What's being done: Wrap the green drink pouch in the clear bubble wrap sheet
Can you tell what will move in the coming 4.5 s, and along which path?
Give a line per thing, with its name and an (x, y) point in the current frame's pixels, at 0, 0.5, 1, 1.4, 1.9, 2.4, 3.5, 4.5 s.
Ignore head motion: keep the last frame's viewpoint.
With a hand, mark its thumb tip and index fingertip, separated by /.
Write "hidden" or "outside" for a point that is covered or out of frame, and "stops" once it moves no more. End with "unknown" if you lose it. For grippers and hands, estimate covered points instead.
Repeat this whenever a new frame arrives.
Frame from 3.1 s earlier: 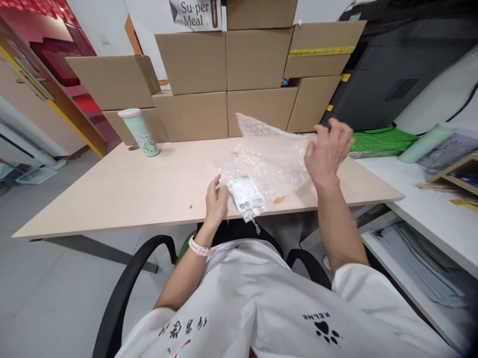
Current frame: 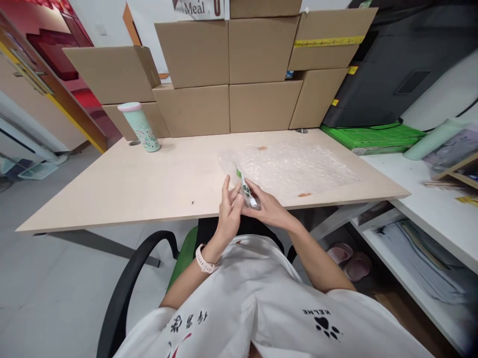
green and white drink pouch: (245, 186) (263, 183) (259, 187) (244, 189) (259, 181) (259, 179) (276, 176) (275, 180)
clear bubble wrap sheet: (288, 172) (291, 169) (291, 172) (265, 174) (269, 168) (271, 169) (275, 165) (276, 168)
left hand: (241, 195)/(228, 175) (290, 202)/(291, 186) (257, 194)/(249, 177) (255, 207)/(237, 182) (283, 201)/(277, 182) (272, 197)/(267, 181) (277, 195)/(289, 177) (282, 192)/(286, 188)
right hand: (241, 209)/(240, 181) (291, 184)/(289, 189) (265, 192)/(260, 186) (251, 196)/(241, 190) (288, 193)/(281, 193) (276, 191)/(272, 182) (277, 205)/(280, 212) (282, 205)/(281, 212)

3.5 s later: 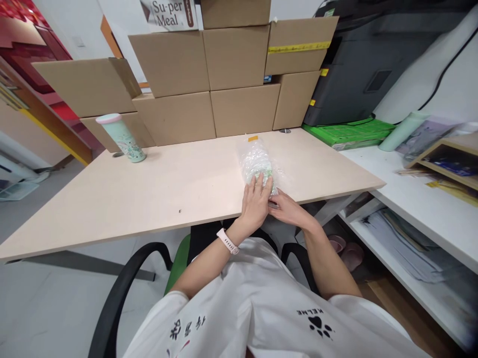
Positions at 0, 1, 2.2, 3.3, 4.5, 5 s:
green and white drink pouch: (261, 178) (259, 182) (251, 190) (252, 219) (229, 188) (230, 190)
clear bubble wrap sheet: (259, 167) (261, 170) (254, 177) (236, 178) (229, 188) (230, 190)
left hand: (263, 196)/(273, 178) (268, 194)/(272, 189) (265, 218)/(265, 189) (267, 214)/(271, 186) (232, 183)/(230, 163) (234, 186)/(234, 167)
right hand: (263, 206)/(267, 213) (267, 206)/(267, 214) (261, 192)/(255, 183) (254, 209)/(257, 200) (230, 181)/(223, 171) (230, 183)/(225, 173)

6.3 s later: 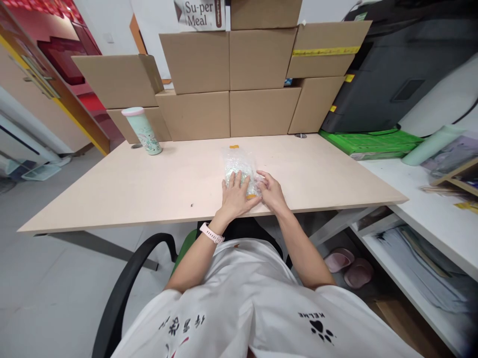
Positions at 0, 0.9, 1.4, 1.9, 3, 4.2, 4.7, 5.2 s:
green and white drink pouch: (240, 182) (246, 179) (248, 178) (223, 185) (244, 189) (219, 196) (218, 196) (235, 179)
clear bubble wrap sheet: (240, 174) (267, 172) (265, 170) (259, 174) (271, 178) (268, 181) (267, 181) (274, 178)
left hand: (261, 199)/(252, 176) (232, 191)/(227, 177) (249, 195)/(249, 184) (223, 188)/(220, 176) (213, 207)/(212, 201) (205, 214)/(207, 211) (203, 214)/(191, 204) (258, 197)/(256, 179)
right hand: (256, 181)/(255, 171) (309, 168)/(309, 161) (259, 177)/(259, 185) (244, 190)/(241, 188) (251, 189)/(254, 183) (228, 196)/(223, 194) (227, 204)/(218, 198) (240, 202)/(235, 201)

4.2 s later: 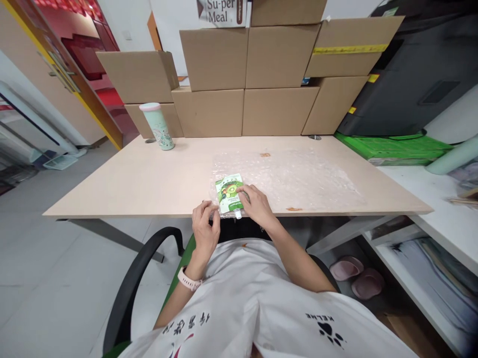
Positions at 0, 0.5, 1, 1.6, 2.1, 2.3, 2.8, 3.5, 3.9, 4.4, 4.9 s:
green and white drink pouch: (230, 194) (230, 194) (249, 178) (261, 188) (254, 190) (246, 192) (266, 180) (262, 184) (275, 181) stops
clear bubble wrap sheet: (282, 182) (281, 182) (290, 179) (294, 178) (290, 183) (276, 183) (281, 172) (282, 174) (277, 172) (278, 175) (275, 173)
left hand: (217, 211)/(219, 208) (214, 211)/(203, 200) (272, 197)/(272, 179) (292, 212)/(299, 210) (234, 203)/(232, 188) (226, 196)/(238, 192) (277, 204)/(275, 181) (253, 193)/(252, 179) (285, 200)/(285, 176) (292, 198)/(296, 184) (292, 199)/(291, 187)
right hand: (240, 194)/(234, 193) (239, 202)/(229, 196) (252, 201)/(247, 200) (282, 193)/(274, 193) (254, 198)/(254, 194) (255, 195)/(251, 196) (266, 205)/(259, 193) (250, 200)/(249, 187) (278, 203)/(274, 202) (308, 192)/(306, 193) (296, 190)/(299, 191)

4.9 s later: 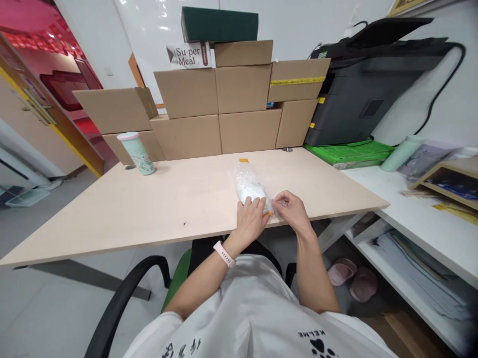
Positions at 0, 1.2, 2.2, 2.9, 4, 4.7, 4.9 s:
green and white drink pouch: (252, 194) (246, 227) (241, 206) (242, 207) (221, 192) (253, 198) (252, 199)
clear bubble wrap sheet: (252, 188) (230, 207) (241, 206) (243, 205) (219, 180) (254, 187) (251, 187)
left hand: (270, 211)/(268, 200) (218, 188)/(221, 183) (248, 205)/(243, 187) (229, 201)/(230, 198) (220, 204)/(218, 189) (230, 205)/(232, 197) (236, 203)/(237, 195)
right hand: (273, 202)/(275, 203) (249, 214)/(246, 212) (251, 204)/(240, 190) (255, 195)/(254, 189) (225, 192)/(233, 172) (263, 192)/(268, 196) (257, 194)/(264, 194)

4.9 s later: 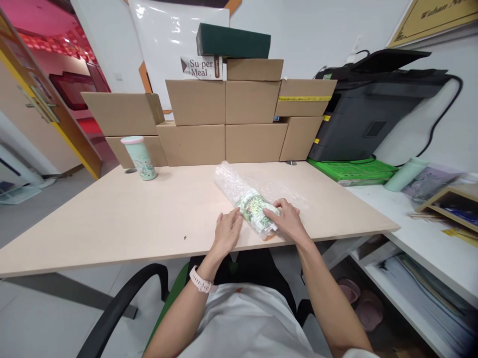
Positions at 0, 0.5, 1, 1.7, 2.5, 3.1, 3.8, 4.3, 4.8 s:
green and white drink pouch: (258, 213) (231, 228) (229, 229) (239, 216) (230, 221) (229, 221) (232, 214) (235, 219) (238, 226)
clear bubble wrap sheet: (255, 200) (251, 210) (255, 209) (288, 206) (281, 205) (284, 204) (270, 210) (267, 209) (265, 216)
left hand: (241, 216)/(243, 208) (234, 228)/(232, 216) (249, 244)/(242, 228) (228, 232)/(226, 219) (220, 251)/(225, 245) (210, 231)/(205, 223) (258, 227)/(263, 215) (264, 227)/(263, 209) (229, 231)/(215, 217)
right hand: (265, 208)/(271, 209) (245, 218)/(240, 217) (256, 219)/(246, 219) (276, 208)/(270, 205) (240, 224)/(230, 215) (230, 258)/(227, 222) (246, 229)/(234, 231) (265, 230)/(251, 223) (256, 232)/(247, 229)

